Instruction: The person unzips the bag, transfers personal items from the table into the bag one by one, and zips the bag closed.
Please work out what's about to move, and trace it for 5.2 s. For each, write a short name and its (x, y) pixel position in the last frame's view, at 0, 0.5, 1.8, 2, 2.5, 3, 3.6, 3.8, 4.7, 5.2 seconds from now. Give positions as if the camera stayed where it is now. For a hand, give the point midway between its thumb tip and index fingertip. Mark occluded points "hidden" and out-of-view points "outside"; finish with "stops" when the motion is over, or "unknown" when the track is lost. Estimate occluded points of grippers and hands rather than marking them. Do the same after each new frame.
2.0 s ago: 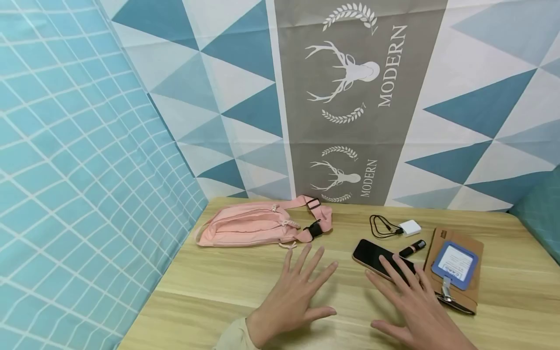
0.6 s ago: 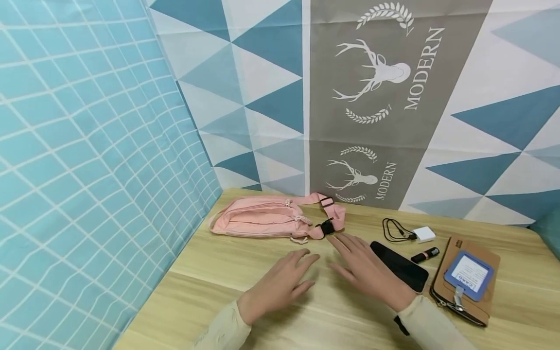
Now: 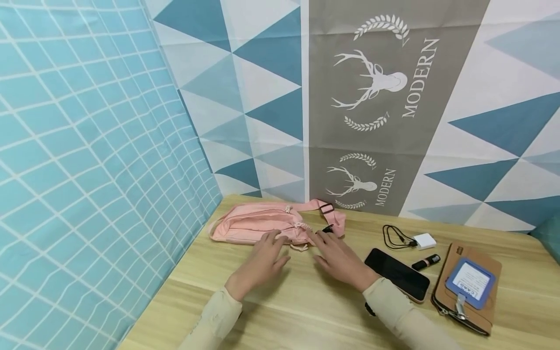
pink waist bag: (261, 223) (262, 226) (272, 238) (277, 236) (302, 252) (316, 262) (321, 273) (323, 276) (337, 281) (336, 286)
left hand: (284, 248) (282, 255) (288, 256) (296, 250) (320, 278) (346, 291) (337, 307) (329, 302) (276, 280) (269, 292)
right hand: (306, 246) (304, 252) (320, 264) (325, 262) (342, 277) (355, 300) (365, 318) (368, 316) (394, 309) (396, 310)

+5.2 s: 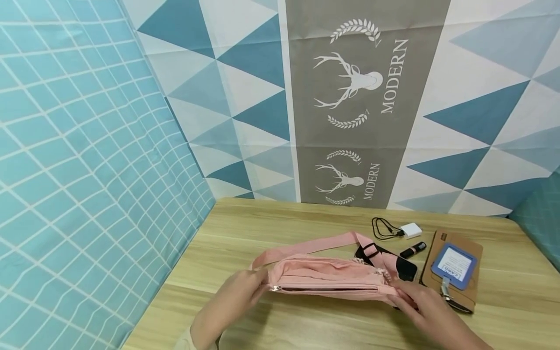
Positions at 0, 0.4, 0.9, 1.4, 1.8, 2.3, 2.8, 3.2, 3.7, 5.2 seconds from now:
left hand: (264, 287) (301, 293) (320, 285) (306, 279) (307, 274) (303, 256) (300, 255) (304, 258) (304, 257) (296, 255)
right hand: (384, 296) (382, 293) (383, 283) (375, 265) (322, 291) (325, 315) (334, 320) (345, 292) (393, 257) (397, 260)

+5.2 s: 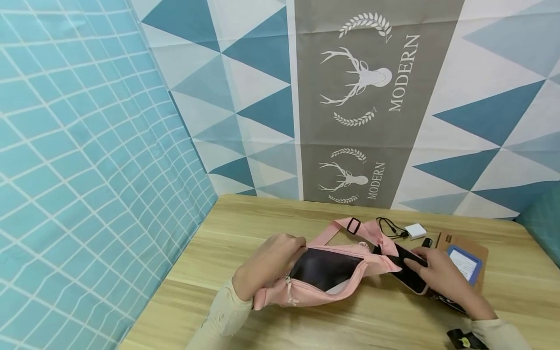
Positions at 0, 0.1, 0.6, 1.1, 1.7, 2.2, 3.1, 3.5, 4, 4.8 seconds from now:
pink waist bag: (326, 273) (324, 274) (324, 275) (326, 274) (314, 280) (321, 275) (322, 272) (323, 274) (324, 276) (328, 279)
black smartphone in pink case: (405, 268) (409, 262) (417, 252) (396, 252) (356, 280) (326, 272) (318, 279) (320, 284) (323, 288) (331, 293)
right hand: (402, 261) (409, 255) (424, 244) (405, 250) (360, 268) (331, 278) (318, 290) (333, 287) (332, 310) (366, 265)

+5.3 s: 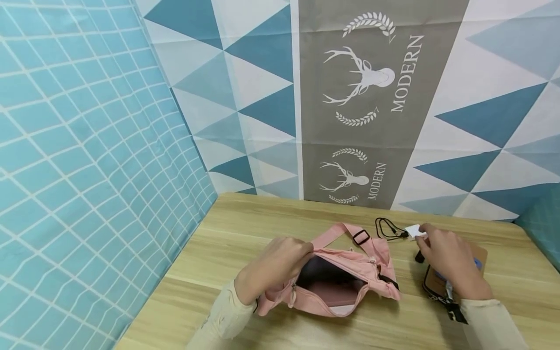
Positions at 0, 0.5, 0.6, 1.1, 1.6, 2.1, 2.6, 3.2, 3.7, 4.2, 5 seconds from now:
small black stick with pink band: (420, 256) (423, 250) (423, 249) (425, 245) (413, 245) (409, 237) (392, 232) (350, 263) (325, 287) (321, 290) (323, 286)
right hand: (416, 235) (411, 255) (413, 254) (414, 259) (413, 250) (419, 241) (402, 238) (362, 270) (329, 292) (324, 305) (332, 310)

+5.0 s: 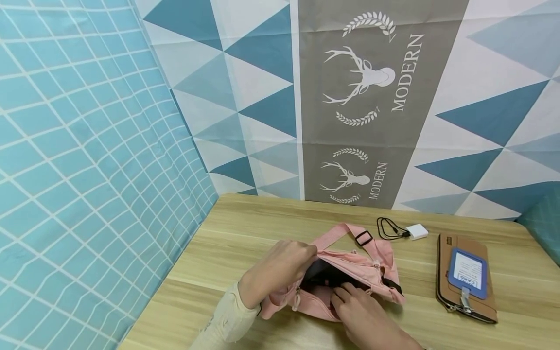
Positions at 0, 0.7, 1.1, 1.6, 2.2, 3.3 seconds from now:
white square device with black cord: (417, 231) (417, 231) (417, 231) (408, 233) (400, 235) (410, 242)
right hand: (333, 311) (351, 266) (385, 243) (400, 231) (398, 239) (402, 237)

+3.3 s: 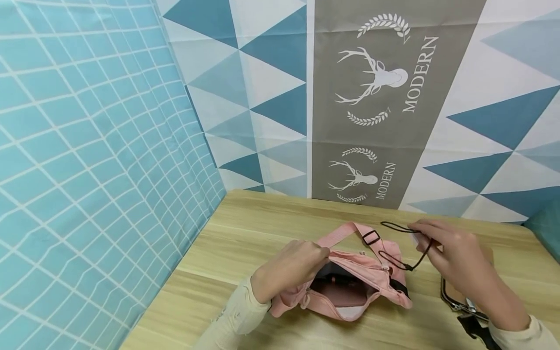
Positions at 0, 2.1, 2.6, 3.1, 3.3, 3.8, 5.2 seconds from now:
pink waist bag: (342, 284) (343, 285) (342, 286) (343, 285) (344, 285) (344, 283) (336, 294)
white square device with black cord: (420, 240) (354, 287) (355, 291) (356, 290) (357, 290) (355, 289) hidden
left hand: (319, 265) (322, 269) (322, 271) (323, 271) (323, 270) (323, 270) (290, 313)
right hand: (411, 235) (326, 344) (331, 347) (334, 342) (346, 318) (335, 310) outside

